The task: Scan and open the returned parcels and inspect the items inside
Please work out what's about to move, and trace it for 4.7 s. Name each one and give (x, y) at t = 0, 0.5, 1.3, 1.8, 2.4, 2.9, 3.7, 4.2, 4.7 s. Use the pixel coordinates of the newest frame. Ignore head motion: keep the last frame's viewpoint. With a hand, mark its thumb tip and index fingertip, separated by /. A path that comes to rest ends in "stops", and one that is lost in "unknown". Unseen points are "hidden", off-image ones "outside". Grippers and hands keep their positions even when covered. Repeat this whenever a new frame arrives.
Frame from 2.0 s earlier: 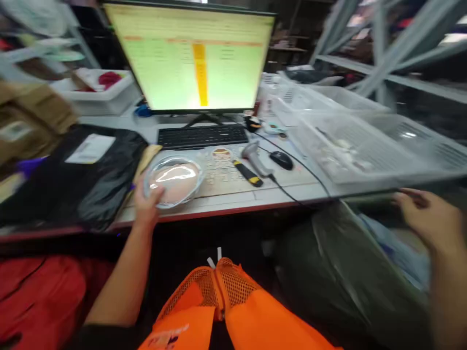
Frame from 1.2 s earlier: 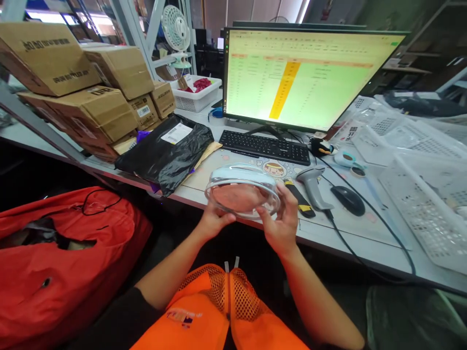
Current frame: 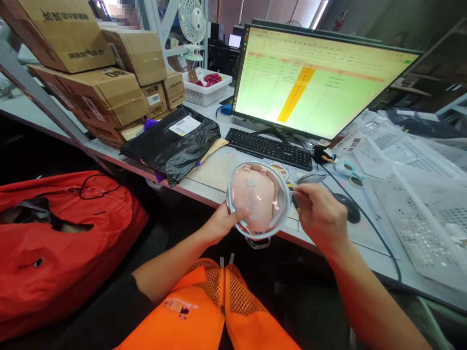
clear round zip pouch with light blue trim: (258, 200) (258, 258) (239, 190) (243, 186) (245, 179) (236, 171) stops
beige adhesive bra cups: (256, 199) (257, 258) (239, 188) (243, 186) (249, 181) (289, 174) (264, 251) (251, 222) (255, 236)
right hand: (294, 196)/(289, 193) (278, 219)/(273, 222) (262, 184)/(256, 184) (250, 190)/(250, 183) (241, 181)/(246, 175) (299, 192)/(293, 180) (281, 232)/(258, 241) (250, 223)/(258, 204) (264, 238)/(257, 236)

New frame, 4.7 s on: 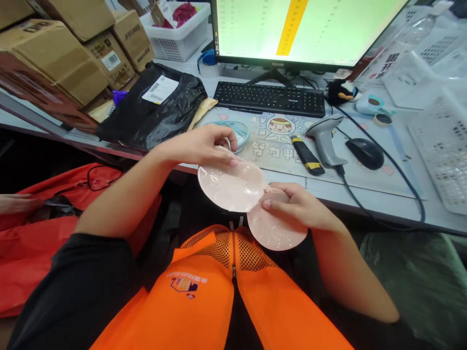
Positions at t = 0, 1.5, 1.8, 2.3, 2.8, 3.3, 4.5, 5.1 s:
clear round zip pouch with light blue trim: (233, 134) (233, 134) (233, 134) (233, 134) (239, 145) (244, 148) (236, 218) (240, 165)
beige adhesive bra cups: (253, 201) (266, 189) (268, 201) (293, 162) (266, 154) (244, 147) (239, 215) (241, 167)
left hand: (226, 144)/(221, 139) (249, 167)/(266, 146) (256, 227)/(270, 192) (244, 169)/(235, 125) (234, 164)/(229, 135) (229, 137)/(223, 135) (241, 182)/(253, 169) (227, 135)/(226, 136)
right hand: (262, 202)/(257, 200) (268, 193)/(256, 181) (302, 176)/(262, 183) (302, 159)/(310, 152) unknown

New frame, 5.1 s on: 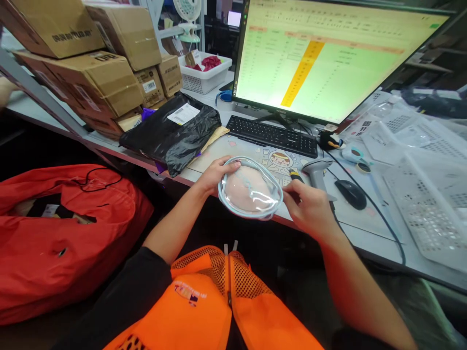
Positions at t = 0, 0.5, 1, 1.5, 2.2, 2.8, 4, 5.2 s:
clear round zip pouch with light blue trim: (250, 188) (250, 159) (267, 219) (248, 219) (255, 226) (245, 181) (253, 175) (253, 175)
beige adhesive bra cups: (249, 190) (250, 160) (264, 218) (247, 219) (253, 228) (245, 181) (253, 174) (253, 174)
left hand: (242, 161)/(238, 161) (233, 143)/(229, 145) (266, 193)/(267, 171) (259, 189)/(260, 184) (259, 203)/(263, 196) (259, 159)/(258, 156) (250, 136)/(242, 124) (252, 137)/(247, 129)
right hand: (280, 192)/(282, 199) (272, 180)/(270, 185) (286, 177)/(286, 183) (280, 192)/(281, 199) (279, 202)/(278, 207) (333, 181)/(332, 179) (345, 187)/(350, 181) (344, 188)/(348, 181)

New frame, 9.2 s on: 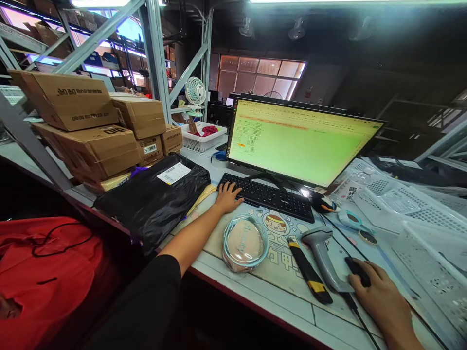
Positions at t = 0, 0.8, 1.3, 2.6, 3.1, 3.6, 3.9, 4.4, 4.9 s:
black plastic parcel with white label: (155, 197) (155, 197) (155, 197) (155, 197) (158, 191) (177, 176) (211, 245) (203, 260) (203, 260)
grey handheld barcode scanner: (324, 257) (324, 257) (324, 257) (324, 257) (324, 257) (324, 257) (319, 252) (333, 250) (278, 259)
black computer mouse: (358, 271) (357, 268) (354, 266) (367, 281) stops
left hand: (243, 199)/(240, 189) (243, 194)/(241, 186) (229, 248)/(221, 245) unknown

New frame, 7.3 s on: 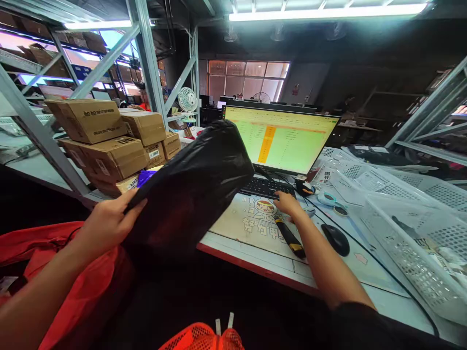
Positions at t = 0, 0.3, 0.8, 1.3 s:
black plastic parcel with white label: (188, 193) (212, 210) (231, 213) (224, 219)
black and yellow utility knife: (290, 237) (282, 230) (209, 198) (293, 226)
left hand: (143, 203)/(150, 194) (176, 190)/(181, 192) (199, 182)/(200, 184) (209, 197)/(210, 189)
right hand: (276, 202)/(275, 196) (287, 237)/(288, 228) (220, 200)/(211, 193) (302, 234)/(298, 223)

